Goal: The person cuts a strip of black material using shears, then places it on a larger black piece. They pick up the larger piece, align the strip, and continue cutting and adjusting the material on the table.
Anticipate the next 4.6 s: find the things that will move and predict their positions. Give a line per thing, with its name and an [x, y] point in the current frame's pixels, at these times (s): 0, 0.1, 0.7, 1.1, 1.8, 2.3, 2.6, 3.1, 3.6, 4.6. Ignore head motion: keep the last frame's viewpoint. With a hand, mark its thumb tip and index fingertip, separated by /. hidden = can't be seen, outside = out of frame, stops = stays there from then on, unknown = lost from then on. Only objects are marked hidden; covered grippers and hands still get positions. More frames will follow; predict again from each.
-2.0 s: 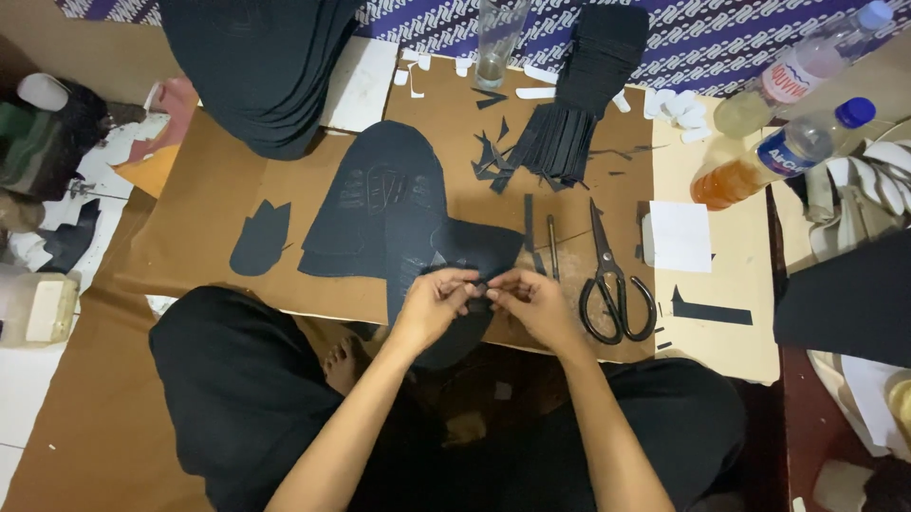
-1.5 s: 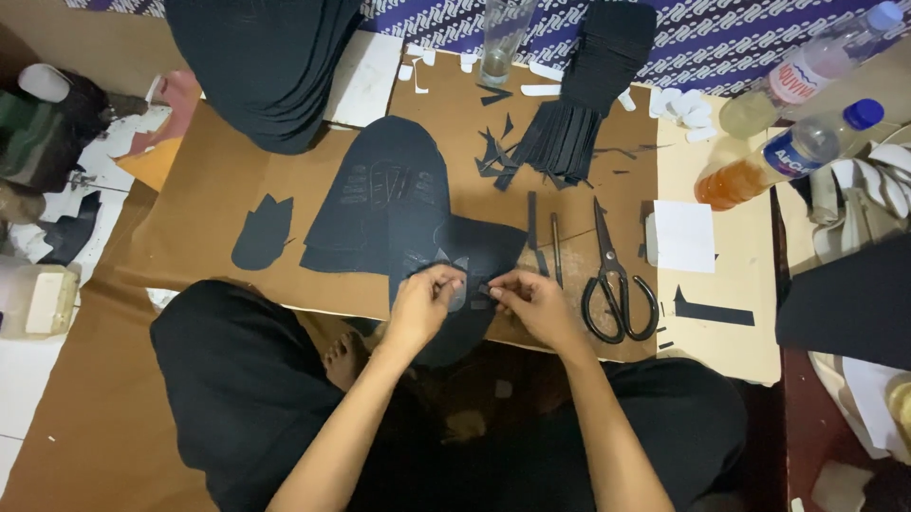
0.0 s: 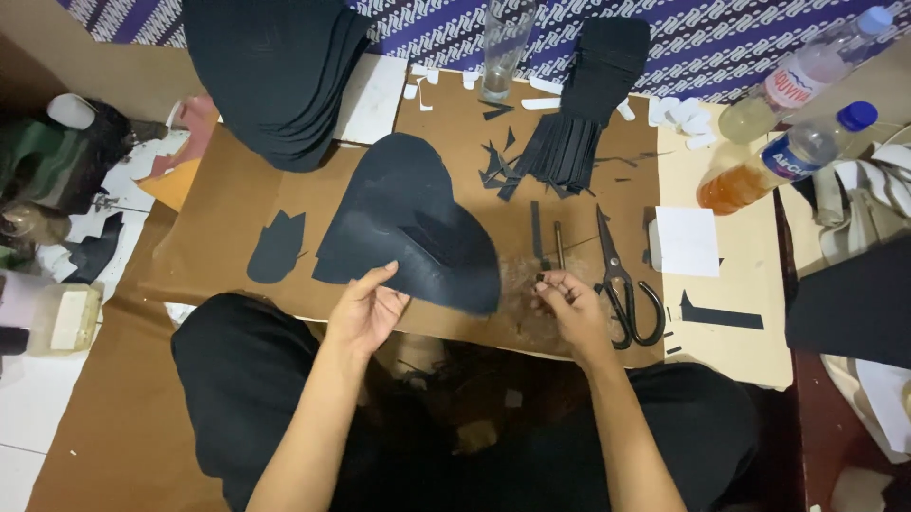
black shoe upper with glossy emblem: [424, 253] [421, 238] [446, 298] [450, 287] stops
short black strip: [539, 280] [547, 278] [530, 283] [519, 287] [500, 301] stops
left hand: [399, 266]/[395, 267] [405, 275]/[407, 269] [459, 344]/[496, 352] [492, 350]/[492, 317] [489, 362]/[488, 315] [485, 361]/[485, 314] [484, 360]/[486, 315] [486, 358]/[485, 312] [490, 342]/[496, 299] [472, 330]/[490, 305]
right hand: [540, 286]/[535, 282] [543, 282]/[541, 279] [518, 299]/[519, 301] [525, 285]/[525, 285] [505, 301]/[505, 298] [503, 305]/[503, 303] [505, 304]/[504, 302] [503, 306]/[503, 304] [507, 300]/[503, 299] [502, 314]/[505, 305]

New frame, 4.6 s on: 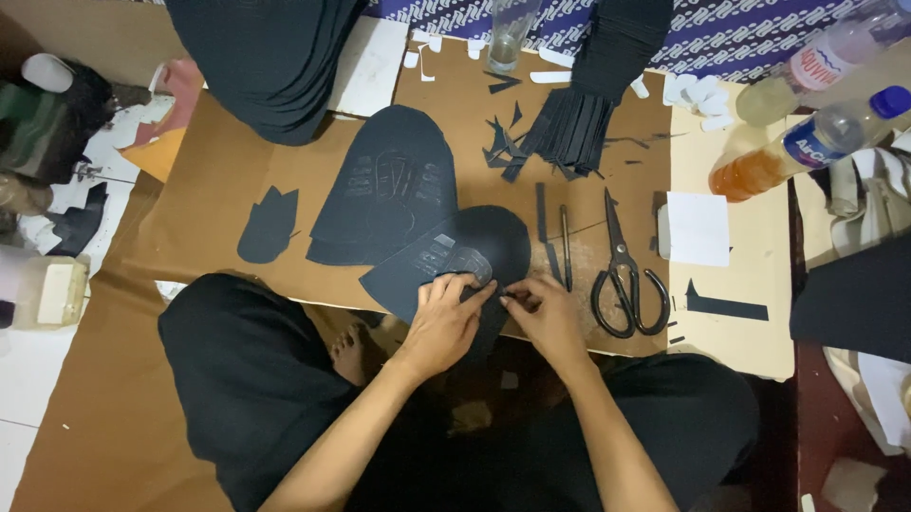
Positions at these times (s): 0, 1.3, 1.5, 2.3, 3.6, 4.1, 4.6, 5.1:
black shoe upper with glossy emblem: [453, 270] [453, 270] [453, 270] [454, 269] [463, 275] [447, 275] [437, 202] [438, 205]
long black strip: [541, 212] [541, 212] [541, 212] [541, 212] [541, 206] [548, 201] [549, 239] [475, 318]
left hand: [472, 315]/[491, 291] [473, 314]/[496, 288] [472, 313]/[497, 289] [475, 308]/[490, 278] [437, 276]/[412, 236] [428, 237]/[422, 230] [447, 260]/[431, 264] [483, 329]/[475, 310]
right hand: [504, 301]/[507, 290] [510, 301]/[506, 293] [520, 300]/[515, 292] [555, 307]/[560, 299] [540, 227]/[550, 223] [545, 217]/[556, 222] [566, 257]/[569, 248] [488, 321]/[490, 311]

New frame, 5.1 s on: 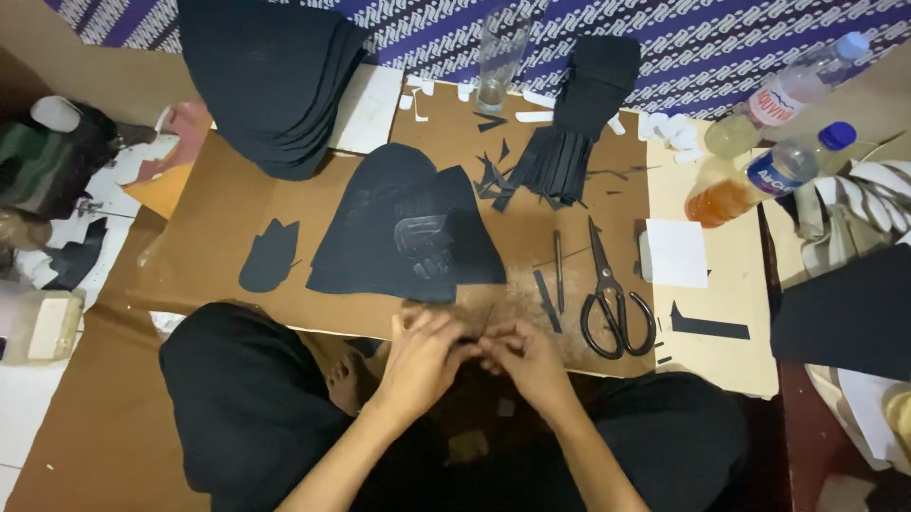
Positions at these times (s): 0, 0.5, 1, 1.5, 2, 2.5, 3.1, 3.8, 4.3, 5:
black metal shears: [606, 284] [606, 285] [587, 360] [512, 392] [521, 393] [522, 393] [598, 327] [590, 277] stops
long black strip: [470, 340] [464, 313] [472, 302] [493, 308] [501, 308] [502, 308] hidden hidden [452, 319] [452, 319]
left hand: [478, 350]/[469, 332] [461, 315]/[469, 308] [470, 304]/[474, 313] [496, 309]/[494, 325] [503, 310]/[502, 324] [504, 309]/[502, 321] [474, 308]/[471, 304] [502, 313]/[502, 307] [431, 281]/[431, 275] [419, 305]/[417, 274]
right hand: [482, 343]/[484, 333] [599, 321]/[632, 311] [551, 377]/[554, 398] [503, 411]/[502, 430] [511, 409]/[512, 432] [514, 405]/[513, 429] [587, 353]/[610, 332] [571, 296]/[594, 280] [449, 299]/[444, 291] [431, 270]/[431, 268]

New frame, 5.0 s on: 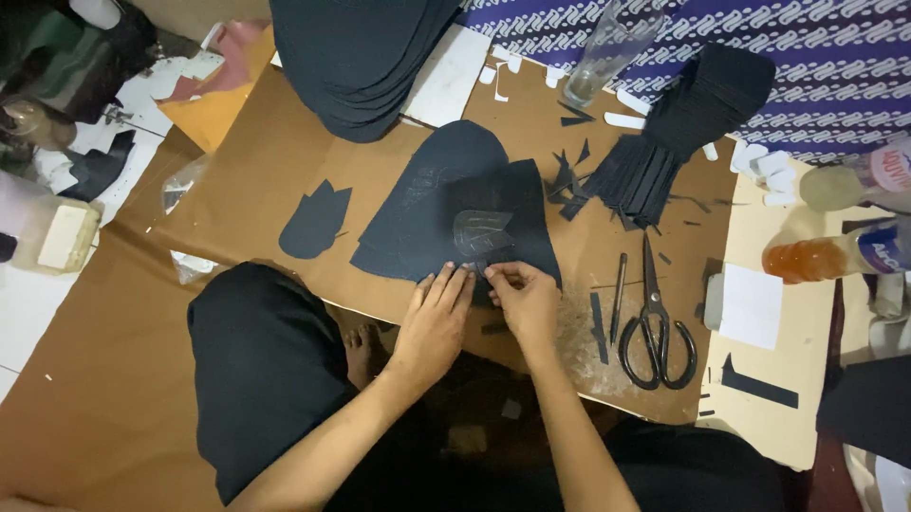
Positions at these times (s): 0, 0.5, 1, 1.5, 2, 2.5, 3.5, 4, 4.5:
black shoe upper with glossy emblem: [491, 230] [491, 230] [491, 230] [491, 230] [491, 230] [491, 230] [482, 233] [493, 230] [479, 252]
stack of black shoe uppers with emblems: [428, 191] [428, 191] [428, 191] [428, 191] [428, 191] [428, 191] [446, 179] [477, 153] [472, 163]
left hand: [469, 309]/[474, 276] [468, 312]/[474, 275] [467, 312]/[482, 263] [465, 314]/[481, 266] [456, 307]/[477, 264] [466, 314]/[482, 280] [434, 204]/[411, 199] [446, 173]/[423, 141] [464, 243]/[438, 197]
right hand: [487, 274]/[486, 271] [488, 274]/[488, 269] [489, 273]/[488, 268] [510, 287]/[511, 285] [495, 276]/[503, 283] [489, 268]/[507, 274] [506, 259]/[559, 235] [551, 261]/[570, 251] [540, 258]/[554, 222]

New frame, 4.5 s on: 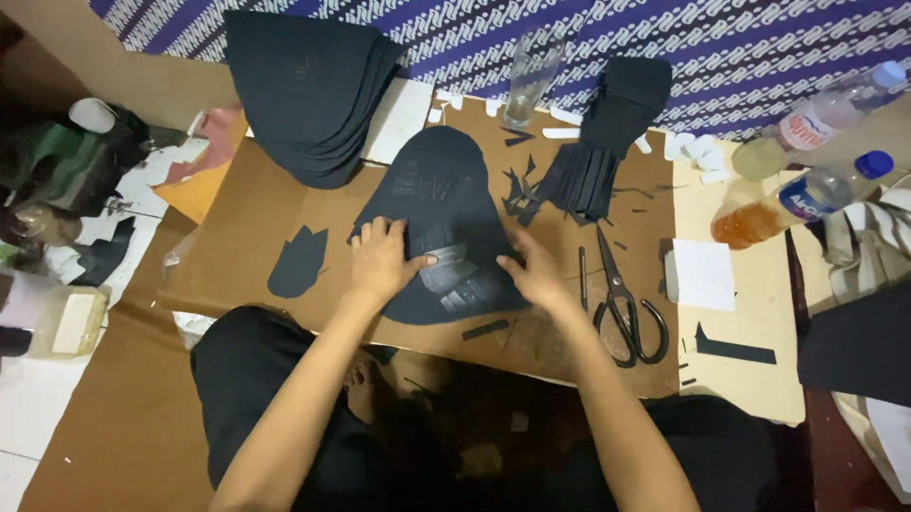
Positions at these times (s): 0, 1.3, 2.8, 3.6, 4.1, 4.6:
black shoe upper with glossy emblem: [448, 265] [434, 295] [444, 292] stops
long black strip: [485, 329] [485, 329] [485, 329] [523, 257] [537, 312] [539, 296]
left hand: [433, 258]/[404, 222] [441, 360]/[443, 334] [438, 365]/[449, 323] [457, 359]/[461, 323] [527, 309]/[530, 306] [526, 293]/[529, 292]
right hand: [499, 258]/[507, 226] [460, 316]/[454, 314] [472, 359]/[461, 340] [532, 263]/[542, 261] [549, 309]/[553, 321] [613, 319]/[647, 307]

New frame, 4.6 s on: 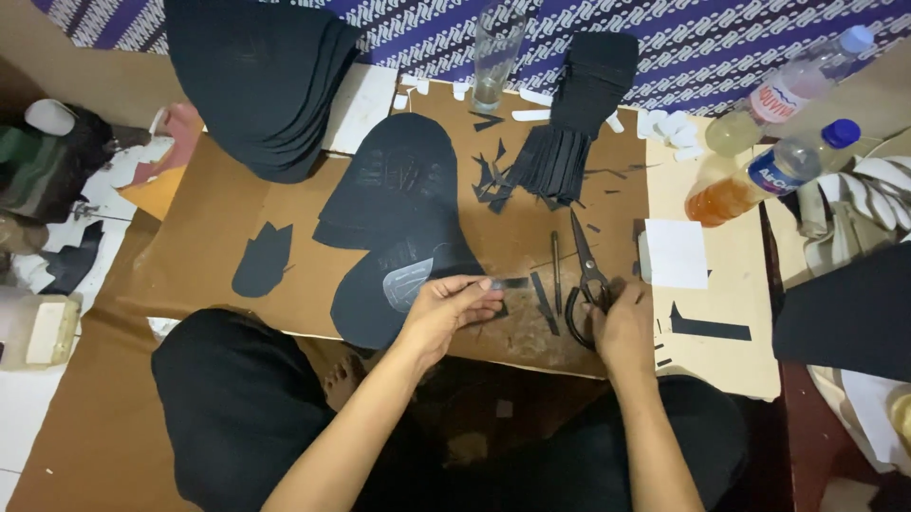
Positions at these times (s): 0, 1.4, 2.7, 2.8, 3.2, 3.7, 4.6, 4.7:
black metal shears: [591, 276] [524, 360] [596, 299] [595, 295] [532, 309] [583, 281] [569, 277] [569, 277]
long black strip: [508, 283] [511, 269] [473, 290] [472, 296] [476, 348] [405, 336] [425, 320] [426, 320]
left hand: [490, 282]/[495, 280] [505, 270]/[505, 276] [463, 298]/[482, 281] [466, 308]/[481, 291] [477, 338]/[485, 337] [399, 328]/[401, 328] [421, 315]/[422, 318] [421, 314]/[422, 318]
right hand: [586, 303]/[619, 289] [507, 362]/[508, 387] [584, 323]/[607, 330] [579, 322]/[595, 327] [490, 349]/[514, 341] [578, 301]/[609, 285] [439, 332]/[441, 328] [437, 330]/[441, 327]

